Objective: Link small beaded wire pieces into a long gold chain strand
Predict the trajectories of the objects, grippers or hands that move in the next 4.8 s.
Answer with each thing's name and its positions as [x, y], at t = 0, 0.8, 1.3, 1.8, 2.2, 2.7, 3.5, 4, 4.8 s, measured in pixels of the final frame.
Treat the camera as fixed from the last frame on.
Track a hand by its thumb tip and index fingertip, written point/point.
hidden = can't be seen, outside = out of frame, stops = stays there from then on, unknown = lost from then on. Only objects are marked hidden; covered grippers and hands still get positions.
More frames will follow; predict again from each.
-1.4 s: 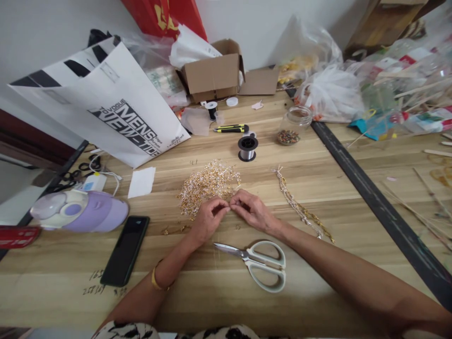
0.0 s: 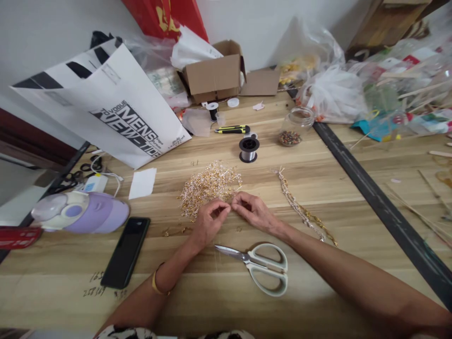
left hand: [229, 209]/[231, 213] [231, 205]/[230, 211] [230, 204]/[227, 209] [235, 208]/[232, 214] [230, 204]/[228, 209] [228, 203]/[225, 208] [223, 200]/[222, 205] [226, 200]/[224, 205] [224, 203]/[222, 209]

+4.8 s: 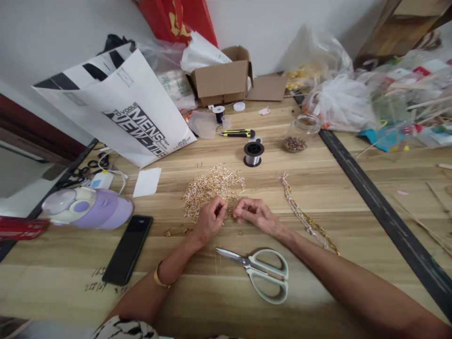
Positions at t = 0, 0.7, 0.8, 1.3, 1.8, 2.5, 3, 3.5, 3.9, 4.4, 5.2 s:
left hand: [227, 206]/[225, 212] [234, 214]/[236, 216] [234, 215]/[235, 217] [233, 214]/[233, 216] [234, 212]/[233, 216] [231, 213]/[230, 212] [229, 212]/[228, 213] [229, 212]/[229, 213] [231, 213]/[230, 215] [232, 215]/[231, 217] [231, 212]/[228, 219]

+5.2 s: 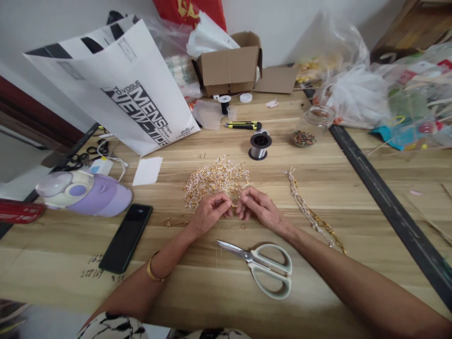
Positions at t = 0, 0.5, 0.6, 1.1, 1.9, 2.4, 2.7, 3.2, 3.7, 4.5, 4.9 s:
right hand: [243, 198]/[241, 203] [243, 198]/[241, 203] [242, 198]/[239, 203] [238, 209]/[234, 198] [240, 210]/[240, 216] [239, 210]/[236, 210] [240, 210]/[236, 211] [241, 208]/[239, 212] [240, 208]/[233, 207] [244, 203]/[237, 197] [245, 202]/[239, 197]

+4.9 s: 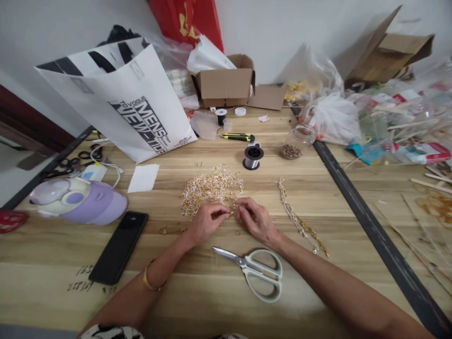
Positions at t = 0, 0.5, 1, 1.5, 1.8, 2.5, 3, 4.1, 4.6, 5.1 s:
white-handled scissors: [251, 267] [251, 267] [251, 267] [251, 267] [251, 267] [251, 267] [251, 267] [251, 267] [251, 267] [258, 277]
small beaded wire piece: [232, 212] [231, 211] [233, 215] [233, 212] [234, 213] [228, 215] [227, 216] [223, 225] [221, 224] [220, 220]
left hand: [229, 214]/[232, 216] [230, 214]/[228, 216] [232, 217]/[231, 220] [232, 216]/[234, 215] [232, 218]/[234, 218] [229, 215]/[227, 219] [228, 218]/[227, 220] [226, 225]/[224, 228] [226, 222]/[223, 224] [224, 218]/[221, 220]
right hand: [240, 210]/[234, 205] [238, 214]/[233, 208] [236, 216]/[233, 218] [238, 212]/[236, 215] [239, 211]/[238, 216] [238, 208]/[235, 205] [239, 228]/[232, 215] [244, 233]/[236, 226] [255, 277]/[246, 265] [271, 294]/[254, 283]

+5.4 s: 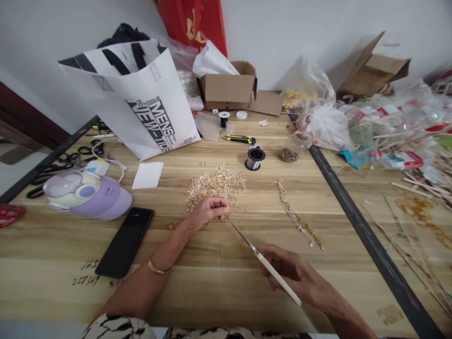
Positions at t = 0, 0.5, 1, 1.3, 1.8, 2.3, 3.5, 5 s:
white-handled scissors: [263, 259] [259, 259] [245, 245] [244, 241] [244, 239] [246, 239] [252, 240] [246, 266]
right hand: [266, 277]/[251, 256] [258, 278]/[247, 247] [246, 258]/[241, 232] [245, 254]/[241, 229] [245, 252]/[241, 229] [248, 250]/[242, 231] [255, 247]/[248, 231] [254, 271]/[249, 275]

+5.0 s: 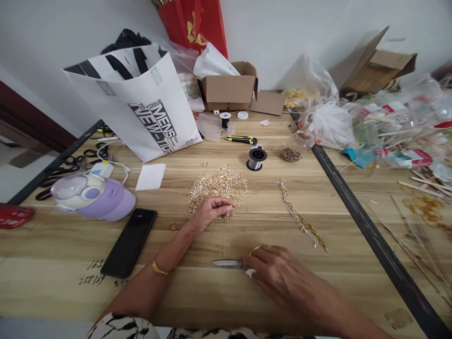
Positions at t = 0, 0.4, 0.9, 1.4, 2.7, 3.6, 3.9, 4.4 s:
small beaded wire piece: [231, 211] [233, 209] [235, 207] [235, 205] [235, 206] [242, 212] [243, 211] [244, 206]
left hand: [233, 209]/[234, 208] [236, 211]/[236, 210] [230, 208]/[232, 208] [226, 202]/[226, 204] [225, 197]/[222, 195] [243, 212]/[244, 212] [242, 211]/[245, 212] [244, 207]/[244, 207]
right hand: [256, 272]/[251, 275] [233, 220]/[230, 209] [240, 209]/[240, 213] [242, 208]/[241, 211] [238, 216]/[237, 212] [239, 221]/[239, 208] [243, 215]/[239, 209] [247, 211]/[244, 209]

